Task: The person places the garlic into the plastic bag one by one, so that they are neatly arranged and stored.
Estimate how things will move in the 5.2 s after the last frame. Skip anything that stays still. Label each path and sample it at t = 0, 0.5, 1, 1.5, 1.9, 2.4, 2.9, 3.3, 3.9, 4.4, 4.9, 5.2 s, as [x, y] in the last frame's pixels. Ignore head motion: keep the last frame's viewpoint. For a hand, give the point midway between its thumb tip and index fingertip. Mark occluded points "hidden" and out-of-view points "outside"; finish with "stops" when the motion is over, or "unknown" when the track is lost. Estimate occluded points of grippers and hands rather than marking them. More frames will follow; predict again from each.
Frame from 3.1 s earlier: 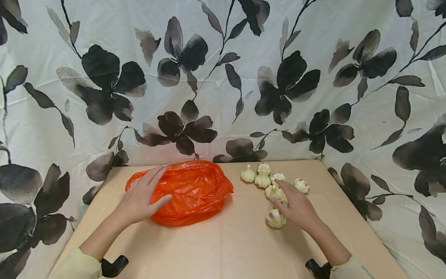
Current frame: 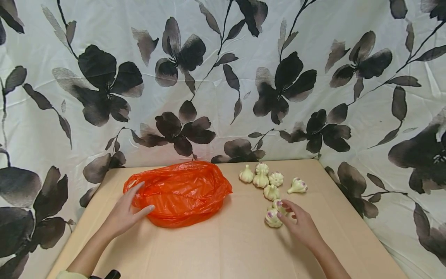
white garlic bulb: [273, 219] [273, 219] [273, 219] [273, 219] [273, 219] [273, 219] [272, 217] [273, 217] [269, 218] [264, 217] [261, 217] [260, 215]
left hand: [146, 195] [141, 193] [135, 187] [132, 186] [130, 184] [129, 186] [133, 189] stops

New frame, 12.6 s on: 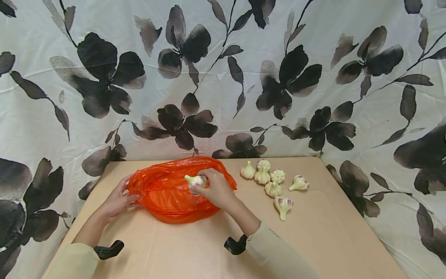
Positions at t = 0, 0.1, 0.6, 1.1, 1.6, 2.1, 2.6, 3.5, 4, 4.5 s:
white garlic bulb: [197, 184] [196, 184] [192, 184] [188, 185] [185, 186] [181, 188] [177, 189] [175, 191] stops
right hand: [191, 183] [191, 183] [187, 183] [182, 184] [179, 184] [175, 186] [170, 186] [170, 190] [168, 193] [166, 193]

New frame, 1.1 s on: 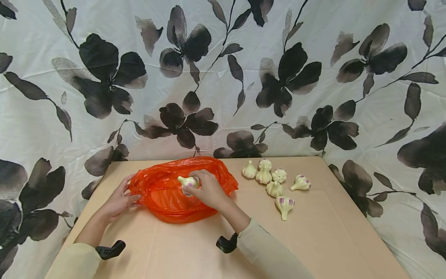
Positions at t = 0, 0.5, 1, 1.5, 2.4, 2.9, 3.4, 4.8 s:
white garlic bulb: [190, 184] [186, 185] [183, 188] [178, 189] [176, 191] [175, 191] [173, 193] [168, 195]
right hand: [183, 184] [180, 184] [176, 186] [171, 186] [171, 190] [170, 193] [168, 193] [165, 185]

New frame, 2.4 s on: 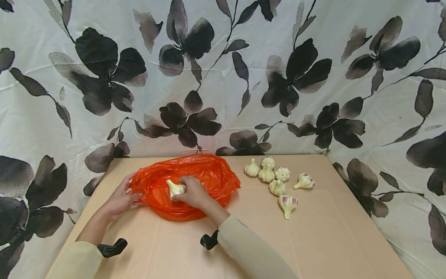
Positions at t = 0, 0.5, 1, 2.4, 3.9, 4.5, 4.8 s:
white garlic bulb: [177, 191] [176, 191] [174, 192] [168, 195] stops
right hand: [172, 191] [170, 193] [168, 193] [165, 186] [193, 175] [219, 170] [239, 169]

